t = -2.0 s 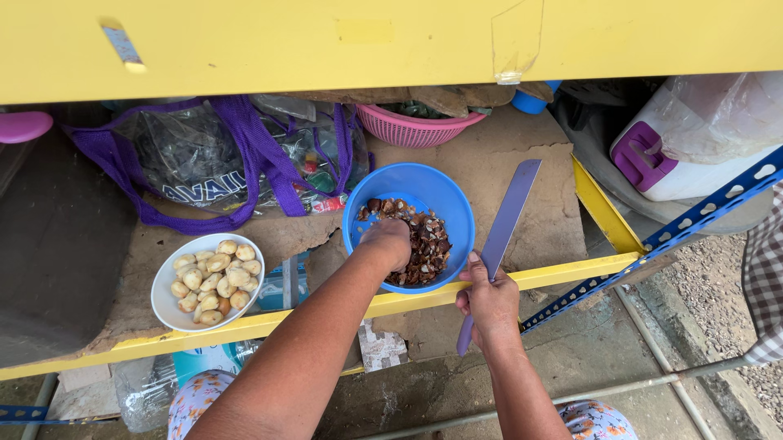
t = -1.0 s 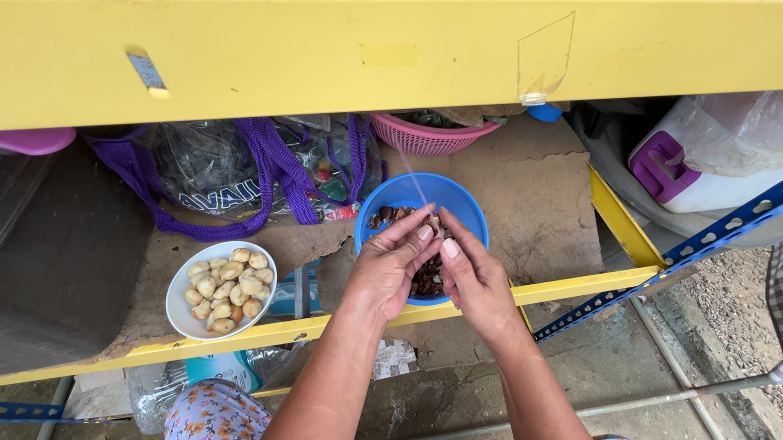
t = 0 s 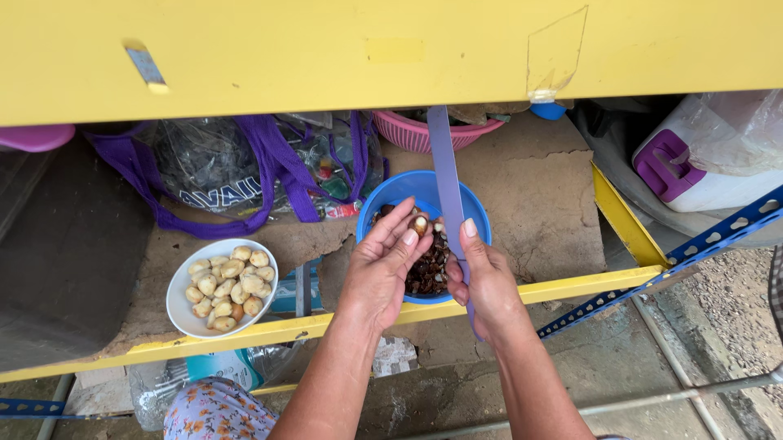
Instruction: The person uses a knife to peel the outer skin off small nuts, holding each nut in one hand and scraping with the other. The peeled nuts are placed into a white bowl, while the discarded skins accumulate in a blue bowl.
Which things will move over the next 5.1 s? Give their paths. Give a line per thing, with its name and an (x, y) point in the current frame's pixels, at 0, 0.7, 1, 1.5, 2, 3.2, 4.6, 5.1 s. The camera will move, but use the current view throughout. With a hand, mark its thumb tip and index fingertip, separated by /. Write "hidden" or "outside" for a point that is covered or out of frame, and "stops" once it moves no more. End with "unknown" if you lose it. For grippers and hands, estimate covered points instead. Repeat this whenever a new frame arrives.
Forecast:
purple kitchen knife: (453, 218) (416, 229) (420, 220) (453, 215) (414, 224) (416, 217) (442, 219) (422, 221)
left hand: (416, 236)/(415, 208) (428, 244)/(415, 225) (434, 246)/(421, 233) (417, 234)/(408, 207) (417, 239)/(417, 212) (416, 232)/(412, 204) (418, 229)/(415, 203) (424, 234)/(417, 217)
right hand: (467, 225)/(446, 251) (424, 251)/(432, 219) (431, 242)/(429, 232) (462, 224)/(449, 251) (426, 246)/(430, 217) (428, 243)/(431, 211) (455, 227)/(437, 238) (436, 245)/(431, 219)

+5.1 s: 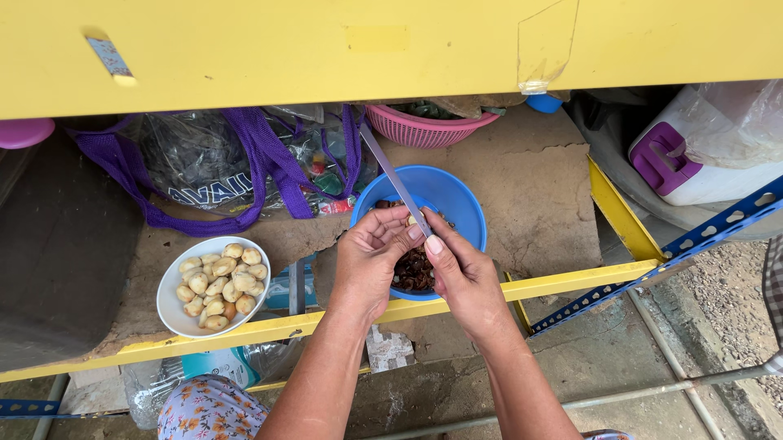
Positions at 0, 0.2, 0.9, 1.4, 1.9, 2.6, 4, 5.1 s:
purple kitchen knife: (417, 216) (432, 214) (424, 213) (412, 223) (413, 221) (445, 213) (441, 211) (420, 216)
right hand: (431, 241)/(427, 213) (446, 230)/(428, 229) (441, 233)/(426, 215) (427, 246)/(429, 211) (420, 242)/(430, 214) (463, 214)/(440, 236) (455, 210)/(437, 231) (430, 237)/(429, 211)

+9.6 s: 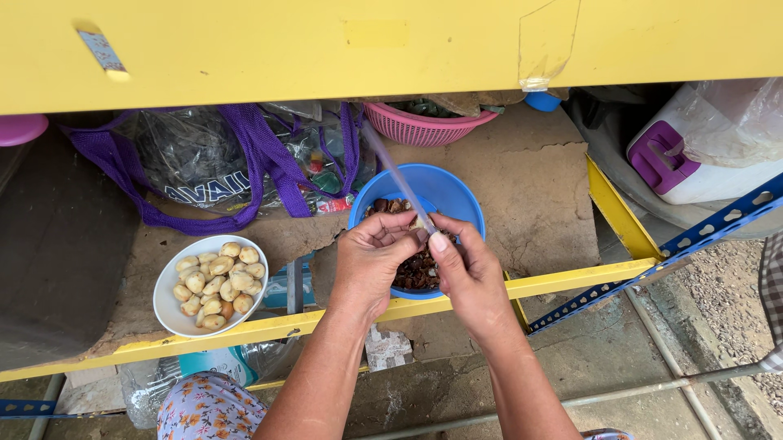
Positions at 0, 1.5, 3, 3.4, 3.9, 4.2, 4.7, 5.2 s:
purple kitchen knife: (422, 215) (415, 222) (423, 211) (438, 213) (435, 215) (458, 213) (420, 216) (436, 210)
right hand: (435, 241)/(431, 221) (429, 248)/(433, 215) (442, 238)/(434, 217) (453, 231)/(437, 253) (453, 231)/(434, 250) (474, 221)/(455, 246) (432, 244)/(435, 215) (448, 230)/(433, 220)

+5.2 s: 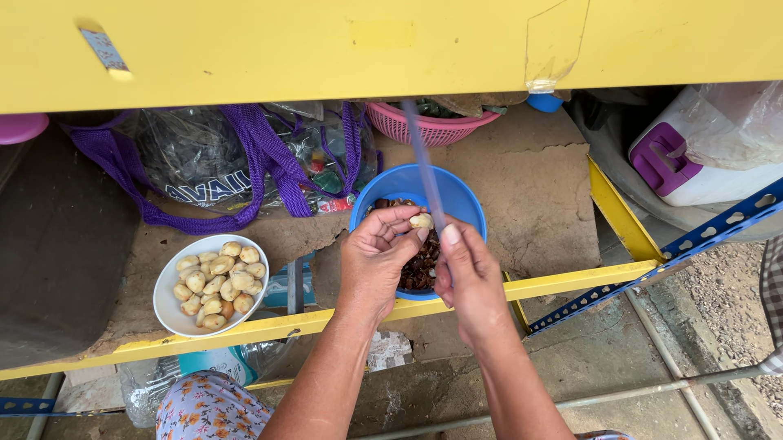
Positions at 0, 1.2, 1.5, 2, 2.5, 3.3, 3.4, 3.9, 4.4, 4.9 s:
purple kitchen knife: (437, 211) (451, 210) (422, 215) (422, 217) (447, 209) (477, 207) (488, 207) (499, 210) (521, 217) (442, 222)
small nut: (421, 221) (419, 219) (415, 217) (420, 224) (432, 230) (440, 242) (440, 242) (437, 234) (434, 225) (424, 229)
left hand: (423, 232)/(417, 210) (413, 224)/(412, 204) (415, 225)/(413, 198) (422, 233)/(415, 212) (415, 229)/(413, 211) (415, 217)/(422, 207) (420, 219)/(428, 210) (435, 248)/(436, 229) (434, 241)/(435, 218) (425, 242)/(427, 213)
right hand: (448, 231)/(433, 221) (464, 230)/(440, 240) (438, 246)/(440, 212) (433, 246)/(433, 215) (457, 229)/(441, 225) (495, 205)/(462, 233) (505, 206)/(467, 228) (520, 214)/(485, 247) (479, 236)/(473, 232) (460, 237)/(441, 252)

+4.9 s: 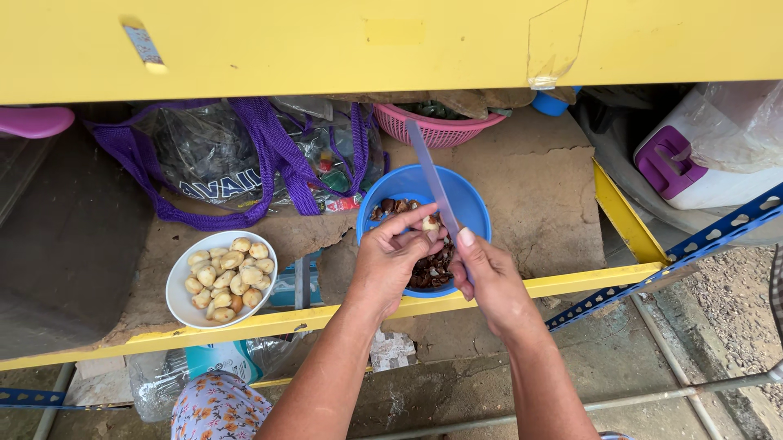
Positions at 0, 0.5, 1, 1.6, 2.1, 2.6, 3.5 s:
purple kitchen knife: (448, 218) (423, 226) (465, 215) (425, 222) (426, 222) (456, 209) (434, 215)
left hand: (431, 237)/(434, 209) (430, 242)/(427, 221) (427, 239)/(433, 214) (421, 230)/(418, 210) (426, 232)/(420, 212) (423, 227)/(426, 203) (423, 229)/(418, 208)
right hand: (466, 232)/(447, 247) (440, 248)/(437, 216) (477, 227)/(461, 236) (440, 250)/(440, 214) (441, 250)/(441, 214) (470, 231)/(454, 217) (451, 243)/(445, 235)

